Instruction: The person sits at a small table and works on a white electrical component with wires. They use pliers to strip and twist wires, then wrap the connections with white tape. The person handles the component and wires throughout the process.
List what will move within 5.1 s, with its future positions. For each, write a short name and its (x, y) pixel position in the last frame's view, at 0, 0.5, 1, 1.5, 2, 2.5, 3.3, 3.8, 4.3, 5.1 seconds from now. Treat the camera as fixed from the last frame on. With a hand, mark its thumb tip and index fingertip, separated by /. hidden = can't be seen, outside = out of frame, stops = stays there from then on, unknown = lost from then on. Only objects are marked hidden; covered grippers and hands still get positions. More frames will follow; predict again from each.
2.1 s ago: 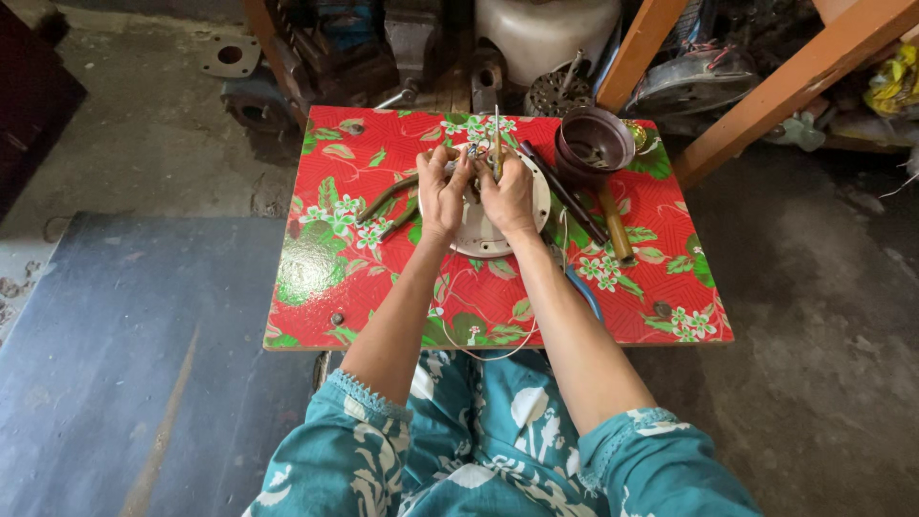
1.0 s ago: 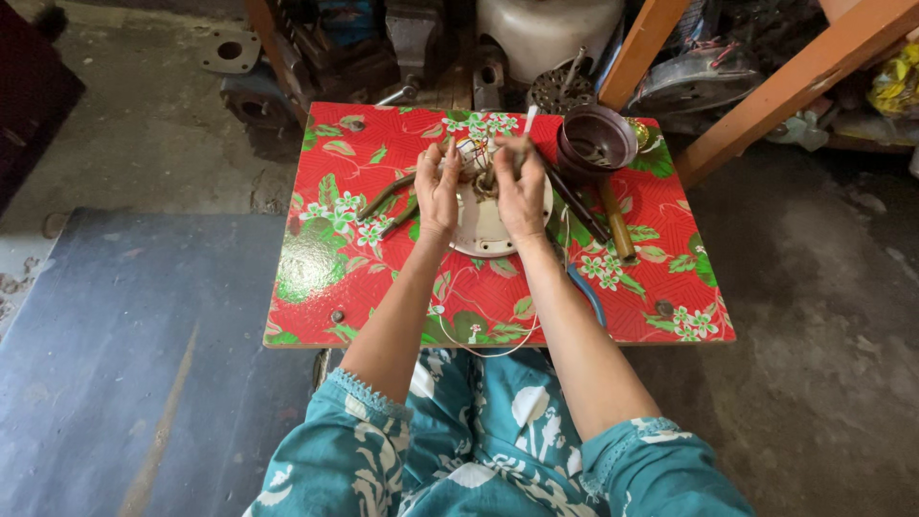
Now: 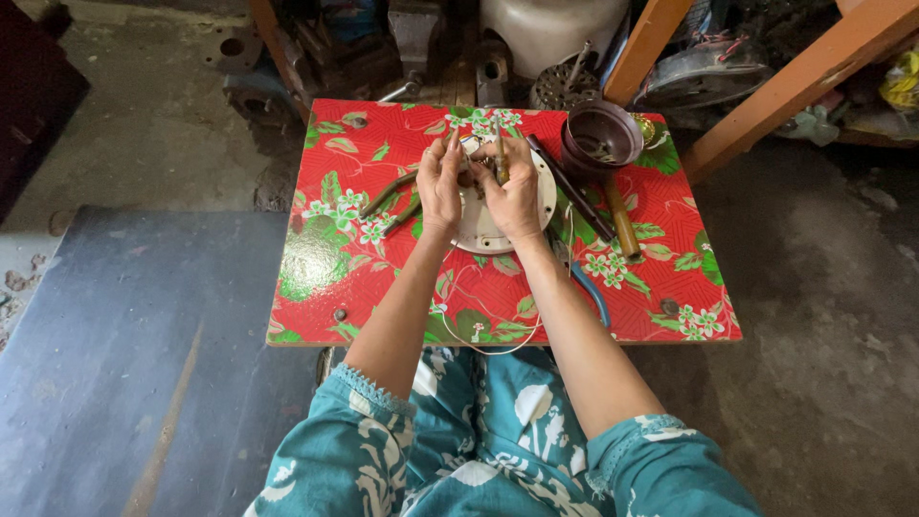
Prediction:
olive-handled screwdriver: (501, 155) (500, 153) (505, 150) (524, 143) (523, 171) (530, 156) (511, 153) (498, 153) (507, 159) (508, 152)
small terminal block with white lead wires: (468, 148) (472, 150) (471, 149) (455, 161) (458, 161) stops
left hand: (454, 146)/(462, 145) (464, 150)/(468, 156) (462, 150)/(462, 157) (481, 184)/(462, 155) (487, 165)/(460, 158) stops
right hand: (474, 166)/(482, 158) (479, 162)/(486, 157) (478, 162)/(484, 158) (499, 169)/(507, 141) (519, 179)/(524, 163) (501, 155)/(526, 133) (488, 151)/(511, 142) (482, 151)/(500, 128) (492, 153)/(513, 150) (489, 144)/(518, 141)

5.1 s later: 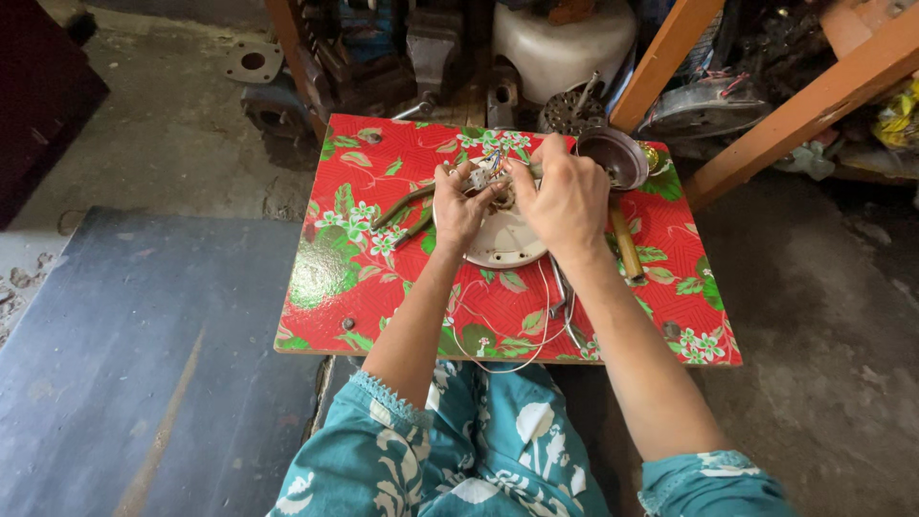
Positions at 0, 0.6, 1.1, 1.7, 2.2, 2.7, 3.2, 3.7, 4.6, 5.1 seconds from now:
olive-handled screwdriver: (528, 171) (510, 178) (520, 179) (506, 181) (528, 185) (507, 178) (508, 182) (508, 181) (501, 184) (498, 184)
right hand: (510, 163)/(538, 161) (510, 187)/(512, 180) (508, 182)/(534, 175) (514, 194)/(515, 184) (510, 182)/(533, 183) (517, 193)/(513, 184) (505, 206)/(512, 176) (516, 188)/(522, 180) (507, 194)/(511, 180) (510, 192)/(517, 188)

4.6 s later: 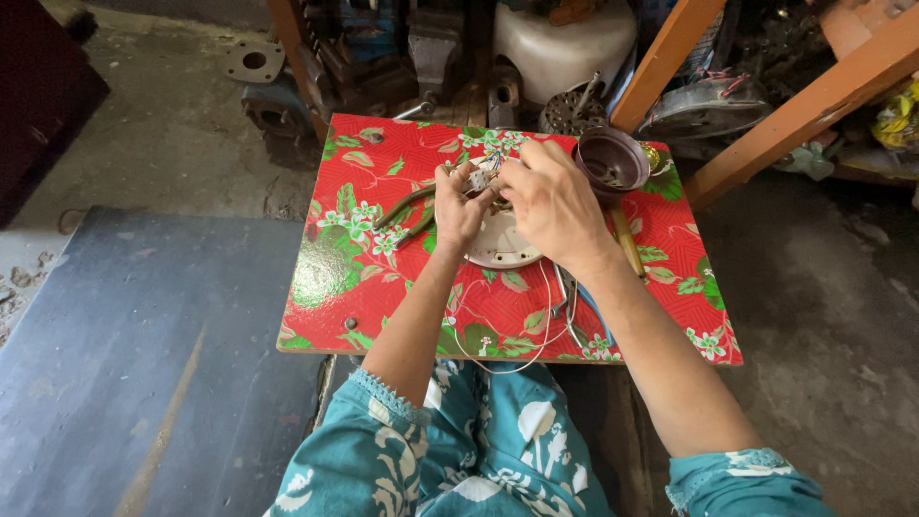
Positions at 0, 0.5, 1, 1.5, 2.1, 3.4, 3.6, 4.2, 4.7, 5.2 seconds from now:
olive-handled screwdriver: (500, 182) (496, 182) (510, 181) (514, 183) (511, 186) (516, 161) (520, 169) (524, 176) (529, 178) (554, 170)
left hand: (499, 187)/(475, 167) (499, 189)/(475, 168) (500, 191)/(473, 171) (497, 190)/(471, 166) (501, 188)/(477, 173) (479, 196)/(486, 173) (481, 197)/(487, 178) (496, 197)/(489, 184) (488, 206)/(481, 187) (480, 164)/(474, 147)
right hand: (505, 192)/(509, 178) (508, 191)/(515, 187) (504, 179)/(532, 172) (499, 193)/(528, 162) (506, 195)/(515, 172) (514, 186)/(518, 184) (504, 177)/(511, 189) (499, 181)/(519, 189) (511, 185)/(527, 186) (526, 178)/(535, 175)

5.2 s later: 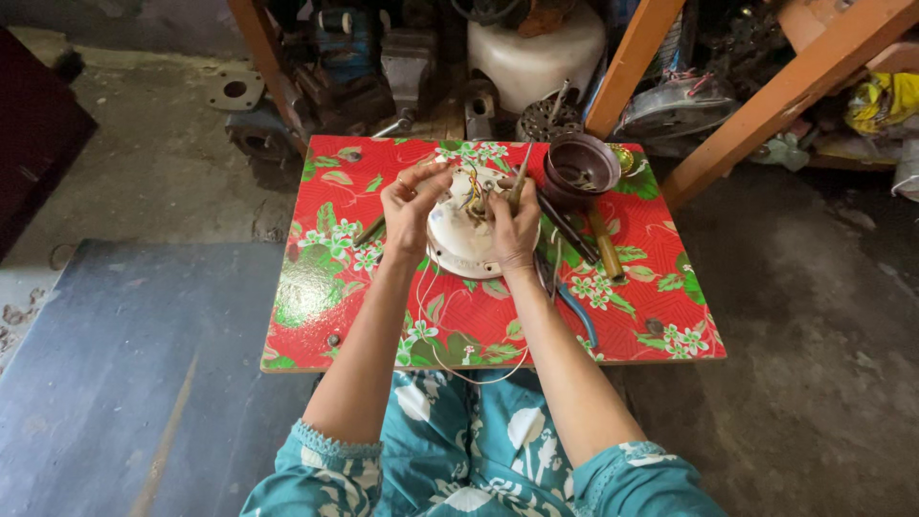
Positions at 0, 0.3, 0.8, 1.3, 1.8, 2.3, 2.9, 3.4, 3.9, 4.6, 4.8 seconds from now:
white cylindrical capacitor: (442, 167) (436, 162) (443, 191) (439, 233) (451, 205) (517, 226) (513, 242) (518, 254) (514, 254) stops
left hand: (446, 182)/(440, 166) (446, 167)/(429, 137) (449, 198)/(449, 171) (453, 246)/(453, 211) (448, 193)/(443, 174) (520, 242)/(495, 184) (463, 195)/(462, 203) (457, 204)/(454, 208) stops
right hand: (494, 193)/(502, 189) (496, 192)/(499, 191) (489, 191)/(495, 187) (485, 187)/(491, 190) (499, 175)/(495, 183) (510, 191)/(501, 188) (511, 213)/(496, 198) (517, 229)/(499, 211) (493, 218)/(490, 214) (500, 207)/(499, 206) (495, 209)/(495, 209)

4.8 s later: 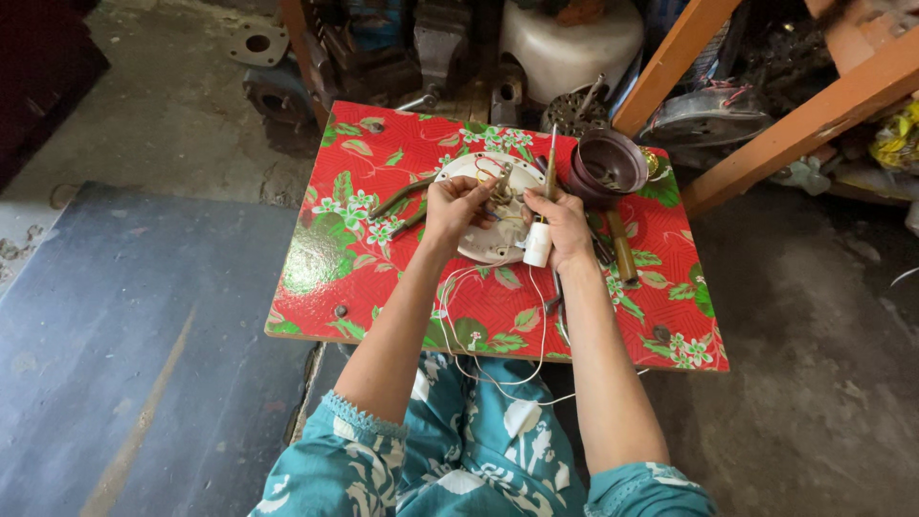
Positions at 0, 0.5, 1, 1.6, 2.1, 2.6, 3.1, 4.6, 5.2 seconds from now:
olive-handled screwdriver: (551, 175) (558, 178) (552, 183) (520, 193) (547, 188) (540, 188) (543, 189) (535, 187) (531, 194)
white cylindrical capacitor: (537, 244) (537, 249) (542, 255) (538, 257) (561, 257) (549, 260) (545, 263) (532, 263) (522, 270)
left hand: (491, 181)/(490, 195) (491, 177)/(485, 194) (493, 186)/(491, 190) (489, 200)/(482, 187) (486, 193)/(485, 179) (497, 190)/(491, 198) (485, 190)/(484, 197) (495, 184)/(496, 191) (492, 178)/(492, 188)
right hand: (529, 196)/(528, 195) (533, 200)/(534, 200) (523, 212)/(525, 201) (509, 232)/(502, 213) (536, 223)/(530, 216) (524, 208)/(525, 213) (524, 214)/(523, 214) (517, 210)/(515, 209) (509, 215)/(509, 217)

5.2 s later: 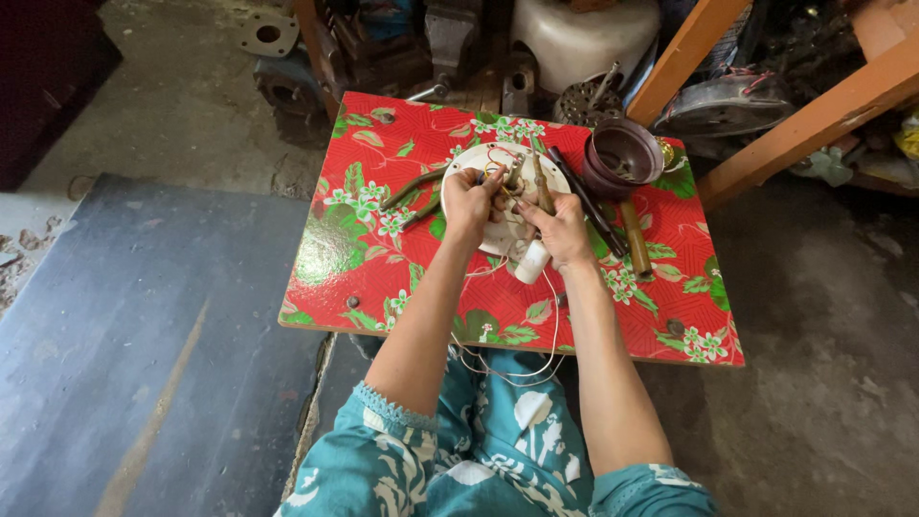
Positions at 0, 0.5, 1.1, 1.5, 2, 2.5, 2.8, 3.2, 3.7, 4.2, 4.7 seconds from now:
olive-handled screwdriver: (541, 185) (536, 187) (542, 182) (594, 177) (630, 147) (557, 185) (571, 203) (577, 227) hidden hidden hidden
small terminal block with white lead wires: hidden hidden hidden hidden hidden (481, 203) (488, 203) (483, 182) (486, 204) (492, 230) (496, 222)
white cylindrical capacitor: (531, 263) (526, 268) (535, 262) (570, 265) (564, 227) (503, 204) (509, 205) (511, 214) (513, 230) hidden hidden
left hand: (501, 169)/(501, 179) (501, 171)/(501, 181) (505, 169)/(499, 184) (507, 168)/(498, 177) (528, 202)/(541, 214) (513, 212)/(506, 188) (508, 222)/(510, 185) (505, 167)/(504, 164) (511, 186)/(512, 207) (510, 236)/(481, 241) (513, 232)/(483, 216)
right hand: (519, 207)/(519, 209) (516, 210)/(513, 208) (520, 207)/(520, 210) (569, 202)/(568, 207) (588, 156)/(580, 161) (540, 186)/(548, 196) (570, 212)/(580, 196) (507, 232)/(510, 211) (527, 233)/(524, 234) (527, 207)/(521, 200) (513, 207)/(521, 196)

